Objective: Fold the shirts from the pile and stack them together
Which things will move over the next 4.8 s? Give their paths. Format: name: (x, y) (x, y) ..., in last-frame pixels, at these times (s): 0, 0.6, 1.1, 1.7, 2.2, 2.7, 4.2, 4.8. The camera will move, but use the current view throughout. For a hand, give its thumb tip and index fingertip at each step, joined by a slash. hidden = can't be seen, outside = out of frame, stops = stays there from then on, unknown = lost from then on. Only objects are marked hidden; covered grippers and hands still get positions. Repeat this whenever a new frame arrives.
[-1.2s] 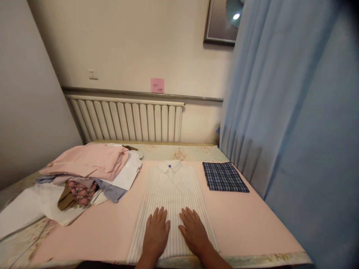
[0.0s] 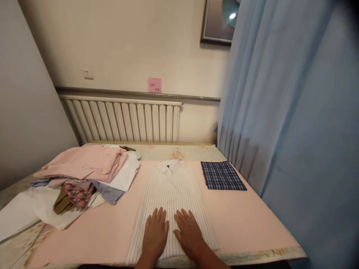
left hand: (166, 222)/(166, 211) (179, 226)/(180, 214) (173, 228)/(175, 214) (160, 230)/(163, 217) stops
right hand: (176, 230)/(174, 216) (183, 227)/(180, 214) (185, 233)/(181, 218) (194, 238)/(189, 223) stops

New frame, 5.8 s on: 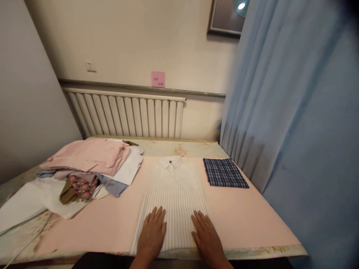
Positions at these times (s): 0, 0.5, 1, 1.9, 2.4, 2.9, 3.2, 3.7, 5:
white striped shirt: (174, 200) (174, 200) (174, 200) (174, 202) (177, 220) (177, 216) (177, 202) (177, 199) (177, 198)
left hand: (162, 223)/(166, 210) (158, 232)/(162, 217) (151, 246)/(159, 228) (135, 238)/(144, 222) (131, 257)/(140, 242) (133, 229)/(136, 230) (148, 185)/(149, 190) (149, 187)/(148, 188) (170, 205)/(168, 195)
right hand: (196, 231)/(192, 216) (201, 244)/(195, 224) (211, 243)/(198, 228) (216, 232)/(205, 218) (223, 242)/(215, 231) (229, 224)/(225, 224) (208, 182)/(208, 189) (202, 186)/(202, 185) (191, 207)/(191, 196)

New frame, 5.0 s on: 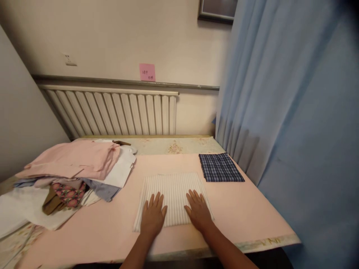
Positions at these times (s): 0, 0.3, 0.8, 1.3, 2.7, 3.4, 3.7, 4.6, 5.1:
left hand: (165, 207)/(163, 195) (157, 208)/(155, 196) (153, 209)/(150, 197) (152, 209)/(151, 197) (178, 202)/(177, 191) (176, 203)/(174, 192) (166, 206)/(164, 195) (153, 213)/(153, 202) (153, 213)/(153, 202)
right hand: (187, 206)/(186, 194) (191, 205)/(191, 194) (197, 203)/(197, 194) (198, 203)/(198, 194) (200, 203)/(198, 195) (200, 203)/(198, 195) (201, 203)/(200, 195) (210, 202)/(209, 201) (209, 209)/(209, 201)

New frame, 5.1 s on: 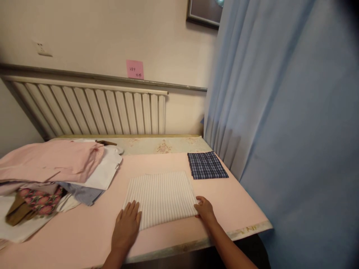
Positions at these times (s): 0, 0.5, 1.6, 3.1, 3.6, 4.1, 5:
folded navy plaid garment: (206, 165) (206, 165) (206, 165) hidden (218, 190) (216, 186) (159, 192)
left hand: (139, 214)/(139, 203) (139, 214)/(138, 204) (138, 214)/(138, 204) (182, 192)/(184, 193) (205, 190)/(204, 186) (200, 185)/(199, 171) (141, 198)/(142, 187)

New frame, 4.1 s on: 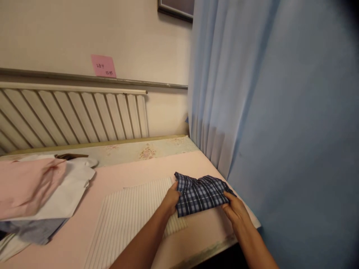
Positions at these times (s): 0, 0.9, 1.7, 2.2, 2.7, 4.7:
white striped shirt: (137, 220) (137, 220) (137, 220) (137, 220) (137, 220) (133, 200)
folded navy plaid garment: (202, 194) (137, 212) (138, 216) (138, 217) (138, 216) (161, 192)
left hand: (184, 195)/(184, 179) (114, 224)/(116, 209) (114, 227)/(114, 212) (111, 227)/(108, 217) (139, 222)/(142, 207) (137, 198)/(137, 194)
right hand: (222, 192)/(223, 188) (164, 215)/(164, 210) (167, 220)/(166, 215) (166, 221)/(167, 215) (166, 221)/(166, 215) (187, 180)/(185, 178)

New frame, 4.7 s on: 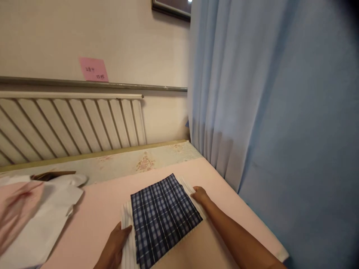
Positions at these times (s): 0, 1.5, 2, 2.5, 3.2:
white striped shirt: (128, 228) (172, 184) (173, 186) (173, 190) (173, 190)
folded navy plaid garment: (163, 215) (191, 175) stops
right hand: (193, 197)/(190, 194) (219, 177)/(220, 178) (222, 179)/(223, 180) (230, 192)/(229, 187) unknown

